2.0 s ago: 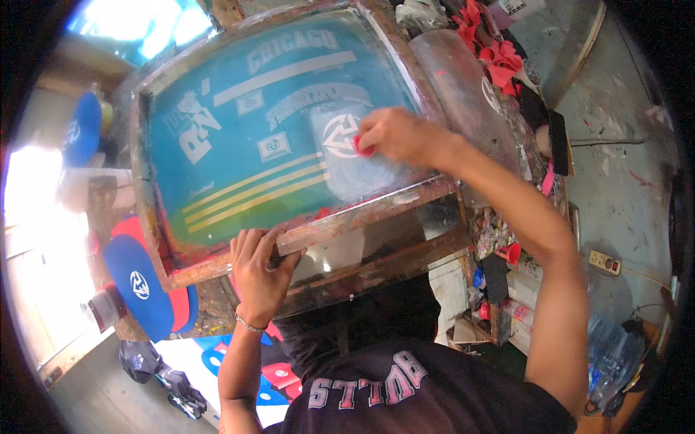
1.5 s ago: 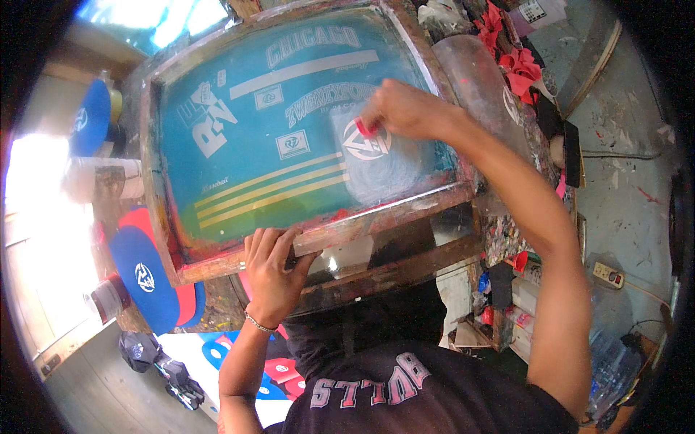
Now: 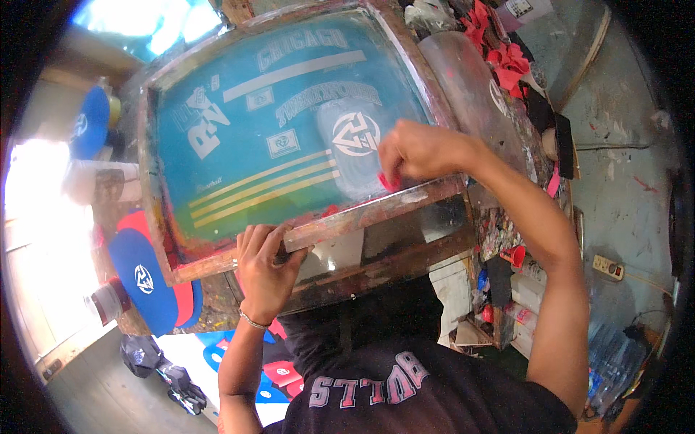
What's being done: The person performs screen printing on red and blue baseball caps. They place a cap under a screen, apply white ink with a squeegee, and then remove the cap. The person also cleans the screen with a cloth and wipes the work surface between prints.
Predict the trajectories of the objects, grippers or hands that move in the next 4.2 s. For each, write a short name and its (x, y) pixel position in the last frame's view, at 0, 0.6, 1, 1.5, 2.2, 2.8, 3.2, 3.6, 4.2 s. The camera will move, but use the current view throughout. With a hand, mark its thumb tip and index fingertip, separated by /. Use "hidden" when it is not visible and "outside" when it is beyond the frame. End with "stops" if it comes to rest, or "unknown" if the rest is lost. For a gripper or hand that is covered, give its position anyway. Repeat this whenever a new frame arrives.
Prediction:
red cloth rag: (389, 181) (375, 114) (372, 127) (366, 127) (362, 155) (362, 156) (362, 134) (392, 136) (384, 133)
whitish plastic solvent bottle: (103, 182) (103, 182) (103, 182) (139, 147) (262, 184) (264, 187) (201, 156) (104, 176) (94, 184)
left hand: (303, 249)/(291, 224) (311, 239)/(296, 216) (121, 176)/(94, 201) (165, 178)/(120, 157) (272, 199)/(274, 140) (267, 198)/(270, 141) (225, 179)/(174, 129) (118, 167)/(101, 167) (298, 251)/(277, 221)
right hand: (404, 162)/(394, 170) (385, 116)/(367, 107) (394, 119)/(376, 108) (378, 122)/(364, 110) (365, 147)/(351, 139) (365, 148)/(352, 137) (382, 131)/(364, 119) (412, 126)/(393, 119) (388, 132)/(380, 128)

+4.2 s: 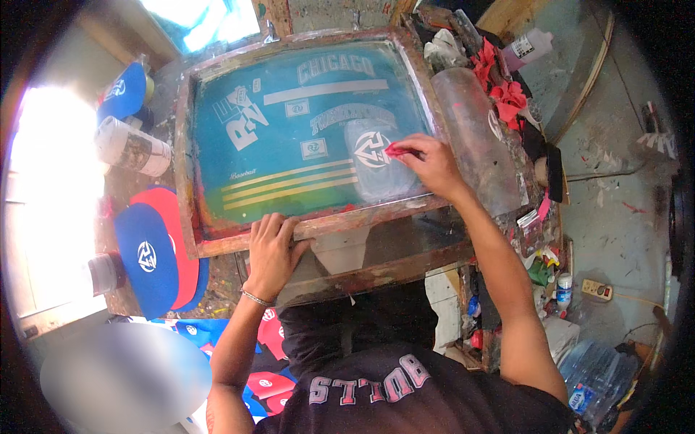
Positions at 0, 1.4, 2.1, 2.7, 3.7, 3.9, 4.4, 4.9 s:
red cloth rag: (397, 150) (392, 179) (396, 164) hidden hidden hidden hidden hidden
left hand: (310, 247)/(295, 216) (310, 245)/(298, 222) (311, 240)/(296, 216) (299, 235)/(277, 205) (298, 239)/(278, 209) stops
right hand: (401, 150)/(394, 145) (393, 182)/(387, 184) (409, 166)/(400, 164) (402, 175)/(393, 163) (397, 139)/(383, 127) (396, 141)/(382, 129) stops

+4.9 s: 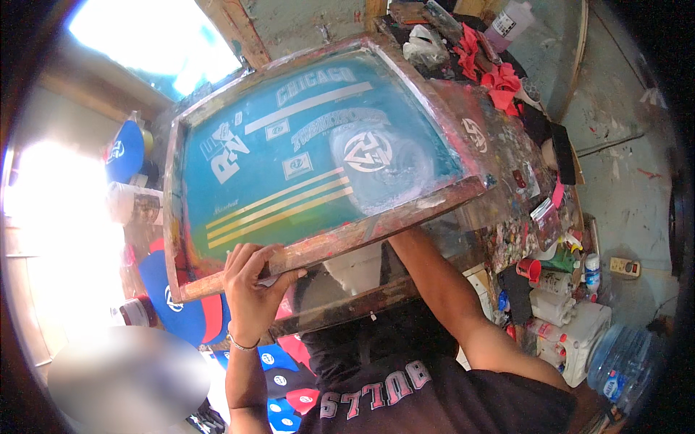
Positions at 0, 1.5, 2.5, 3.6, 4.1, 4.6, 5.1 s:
right hand: (387, 156)/(370, 147) (398, 162)/(378, 151) (409, 187)/(384, 177) unknown

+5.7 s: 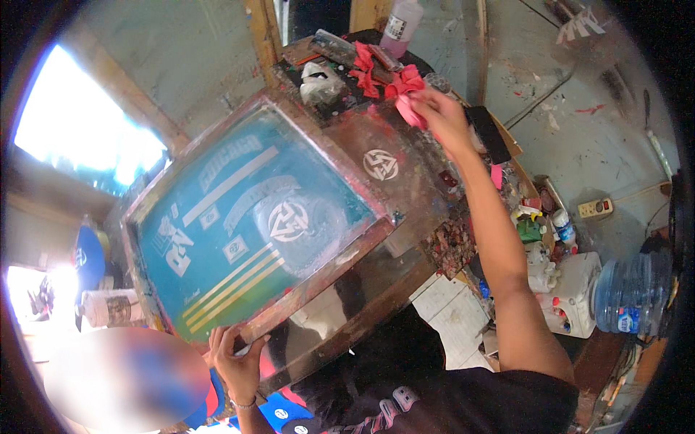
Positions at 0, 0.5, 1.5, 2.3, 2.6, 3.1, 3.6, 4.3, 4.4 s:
wooden screen printing frame with teal mesh: (248, 222) (246, 226) (232, 240) (230, 244) (231, 243) (232, 245) (234, 243) (236, 249) (235, 249)
red cloth rag: hidden (402, 104) (296, 197) (314, 257) (289, 273) (326, 253) (334, 215) (281, 258) (292, 273)
right hand: (411, 106)/(408, 100) (417, 107)/(412, 90) (303, 195)/(292, 190) (328, 247)/(320, 240) (296, 284)/(286, 278) (336, 257)/(328, 257) (342, 223)/(331, 233) (300, 248)/(290, 256) (307, 255)/(297, 263)

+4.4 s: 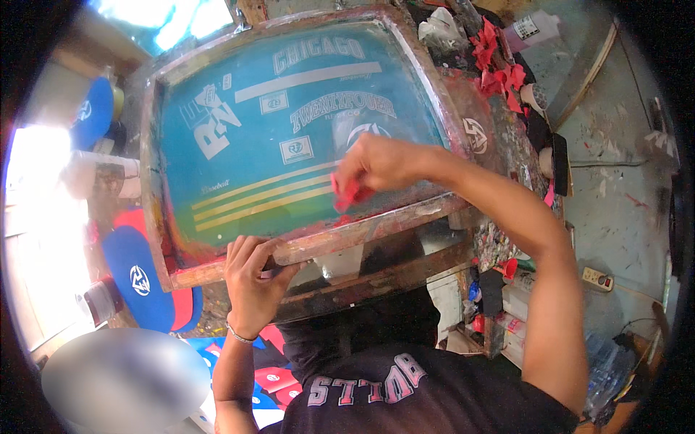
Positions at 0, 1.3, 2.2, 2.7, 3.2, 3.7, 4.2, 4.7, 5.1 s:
wooden screen printing frame with teal mesh: (295, 139) (293, 135) (308, 129) (311, 122) outside outside outside outside outside
red cloth rag: (345, 192) (346, 170) (395, 127) (376, 121) (591, 101) outside hidden hidden hidden
left hand: (298, 266)/(282, 244) (299, 262)/(283, 239) (299, 259)/(280, 238) (286, 255)/(265, 229) (158, 45)/(125, 1) unknown
right hand: (371, 180)/(356, 184) (352, 158)/(344, 156) (394, 152)/(387, 150) (388, 122)/(383, 118) (597, 103)/(597, 83) outside unknown

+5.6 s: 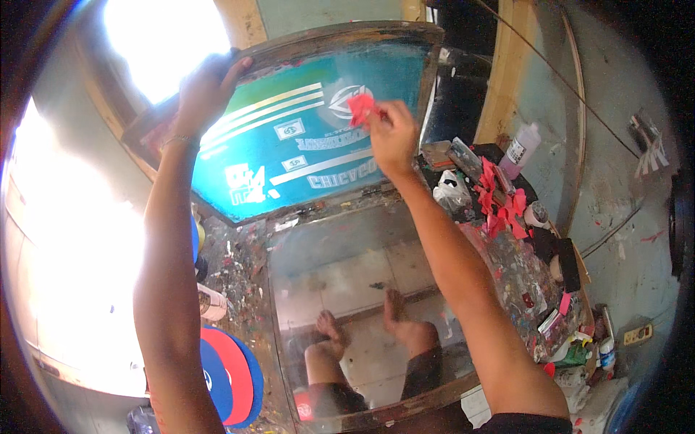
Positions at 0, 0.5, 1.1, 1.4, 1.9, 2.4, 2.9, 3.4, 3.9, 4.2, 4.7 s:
red cloth rag: (362, 109) (335, 118) (352, 113) (339, 103) (339, 127) (418, 108) (383, 92) (384, 133) (386, 72) (344, 94) (355, 134)
left hand: (244, 64)/(226, 63) (248, 63)/(239, 53) (252, 63)/(239, 56) (252, 62)/(239, 56) (254, 63)/(241, 54) (246, 67)/(233, 60) (245, 72)/(231, 69) (249, 68)/(234, 59) stops
right hand: (363, 109)/(367, 103) (344, 121)/(338, 117) (362, 115)/(351, 109) (351, 108)/(345, 101) (343, 129)/(342, 122) (424, 104)/(427, 93) (379, 102)/(381, 95) (382, 131)/(384, 126) (374, 78)/(378, 76) (338, 100)/(337, 95) (352, 137)/(352, 135)

